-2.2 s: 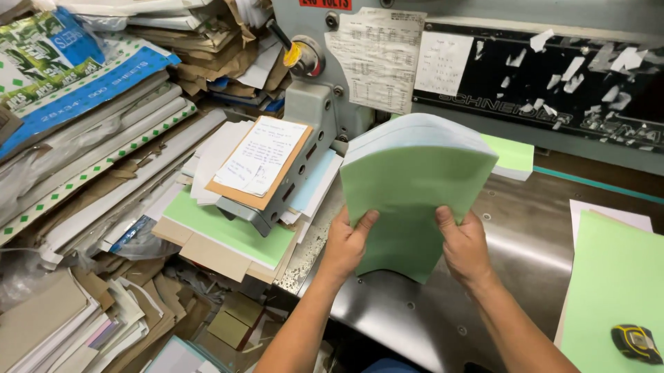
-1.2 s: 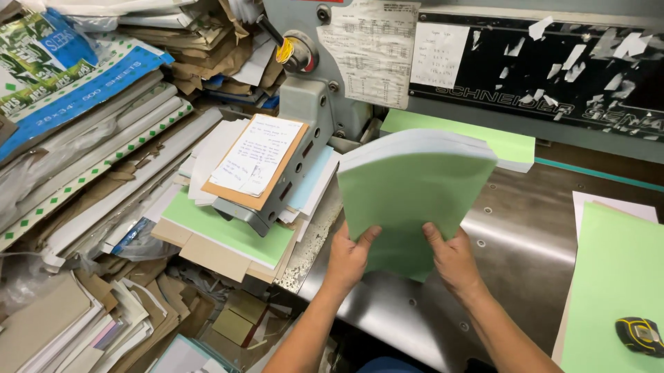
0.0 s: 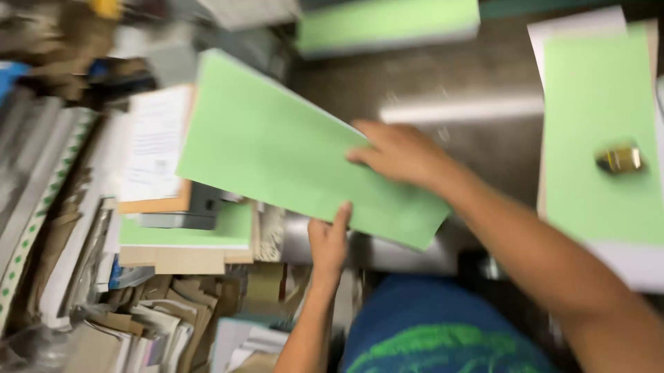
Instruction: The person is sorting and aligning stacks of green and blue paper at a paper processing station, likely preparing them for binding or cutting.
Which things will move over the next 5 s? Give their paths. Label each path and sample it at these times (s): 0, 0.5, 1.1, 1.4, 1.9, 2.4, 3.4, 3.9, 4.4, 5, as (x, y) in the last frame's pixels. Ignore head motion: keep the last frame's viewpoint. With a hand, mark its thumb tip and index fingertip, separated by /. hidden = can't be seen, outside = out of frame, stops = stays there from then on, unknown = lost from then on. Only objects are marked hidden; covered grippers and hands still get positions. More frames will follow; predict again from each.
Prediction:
green-covered stack of blue paper: (303, 155) (380, 189) (386, 191) (401, 213) (393, 220) (399, 211) (400, 207) (411, 213) (400, 220) (398, 219)
left hand: (347, 206)/(348, 205) (367, 207)/(373, 210) (356, 212)/(362, 210) (286, 220)/(296, 219) (309, 211)/(308, 210) (300, 234)/(278, 212) (297, 231)/(280, 214) (301, 235)/(290, 229) (291, 252)/(273, 231) (299, 235)/(287, 224)
right hand: (351, 157)/(353, 135) (447, 133)/(456, 111) (458, 207)/(459, 193) (491, 213)/(487, 192) (475, 183)/(474, 187) (505, 210)/(527, 162) (510, 202)/(529, 185) (527, 207)/(540, 187) (521, 207)/(551, 197) (511, 206)/(525, 191)

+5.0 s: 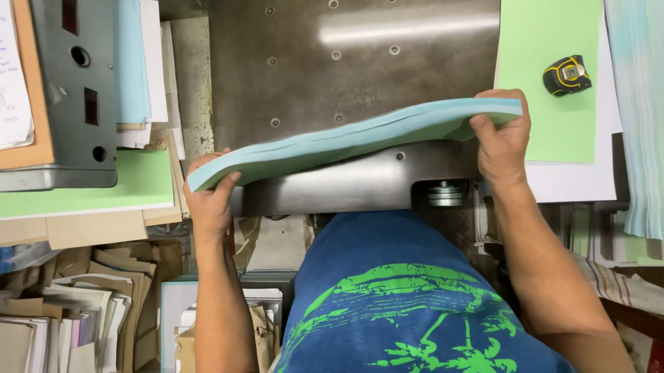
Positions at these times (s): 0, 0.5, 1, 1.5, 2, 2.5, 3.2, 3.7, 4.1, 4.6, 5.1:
green-covered stack of blue paper: (355, 143) (353, 143) (429, 164) (437, 128) (414, 130) (375, 168) (349, 208) (369, 118) outside outside outside
left hand: (240, 172)/(224, 160) (251, 180)/(240, 168) (339, 112)/(330, 93) (389, 112)/(368, 66) (391, 228)/(368, 183) (311, 264)/(318, 246) (247, 256)/(248, 231) (248, 155)/(256, 128) outside outside outside
right hand: (474, 118)/(487, 103) (455, 133)/(470, 115) (507, 222)/(512, 210) (468, 216)/(467, 211) (479, 216)/(462, 212) (358, 248)/(355, 231) (432, 225)/(424, 207) (451, 145)/(466, 118) outside outside outside

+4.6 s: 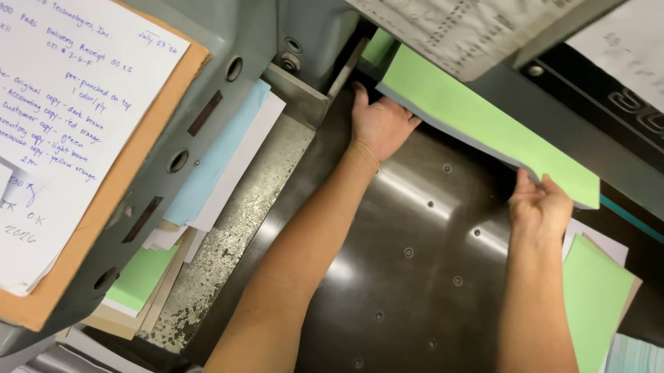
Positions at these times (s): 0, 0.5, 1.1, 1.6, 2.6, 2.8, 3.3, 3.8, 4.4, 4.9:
green-covered stack of blue paper: (488, 130) (467, 104) (480, 118) (490, 101) stops
left hand: (357, 80)/(413, 72) (397, 90)/(411, 83) (427, 94)/(423, 93) (491, 349)/(485, 304) outside outside outside outside outside outside
right hand: (551, 176)/(546, 165) (542, 132)/(535, 120) (547, 123)/(520, 113) outside outside outside outside outside outside outside

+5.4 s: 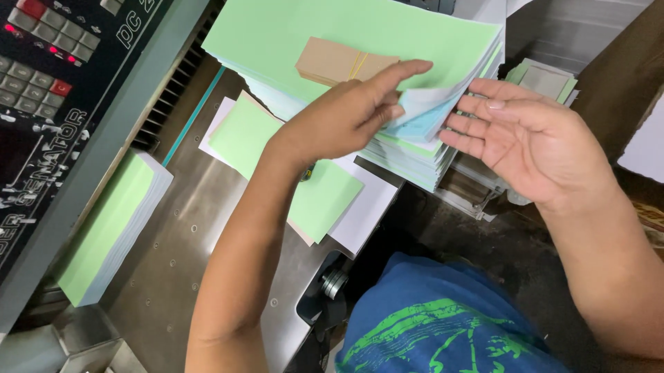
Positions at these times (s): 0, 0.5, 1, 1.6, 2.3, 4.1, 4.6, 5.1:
green-covered stack of blue paper: (353, 54) (354, 58) (351, 58) (350, 56) (350, 58) hidden (426, 69) (252, 244)
brown cardboard bundle with rubber band: (348, 65) (348, 65) (348, 65) (348, 65) (348, 65) (287, 64) hidden hidden
left hand: (397, 112)/(427, 62) (401, 148)/(430, 87) (397, 133)/(425, 72) (397, 143)/(413, 66) (405, 150)/(420, 66) (300, 75)/(281, 53) (351, 267)/(355, 237) outside/(297, 311)

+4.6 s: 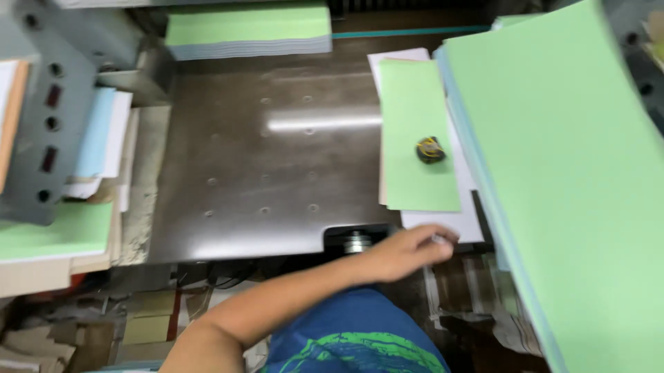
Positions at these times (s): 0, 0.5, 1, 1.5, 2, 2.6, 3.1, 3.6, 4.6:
green-covered stack of blue paper: (571, 192) (310, 152) (268, 176) (228, 193) (272, 219) (302, 217) (268, 160) (260, 177) (269, 172)
left hand: (446, 247)/(453, 233) (330, 290)/(336, 229) (226, 254)/(233, 247) (164, 258)/(147, 248) (177, 207)/(173, 207) (209, 192)/(202, 187) (163, 182)/(143, 157) (162, 193)/(149, 179) (170, 195)/(159, 183)
right hand: (587, 348)/(580, 322) (343, 224)/(366, 194) (316, 265)/(314, 266) (289, 126)/(301, 130) (357, 234)/(369, 228) (359, 194)/(369, 194) (358, 170)/(364, 147) (349, 160)/(354, 146) (352, 163)/(357, 153)

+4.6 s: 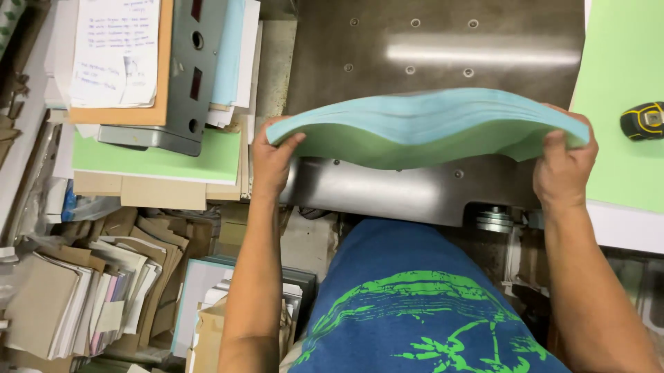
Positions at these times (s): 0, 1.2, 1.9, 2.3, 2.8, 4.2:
green-covered stack of blue paper: (425, 126) (416, 118) (408, 110) (410, 112) (406, 114) (378, 142)
right hand: (554, 133)/(550, 116) (478, 159)/(467, 159) (543, 146)/(471, 162) (543, 148)/(469, 161) (541, 144)/(475, 151) (398, 128)/(397, 98)

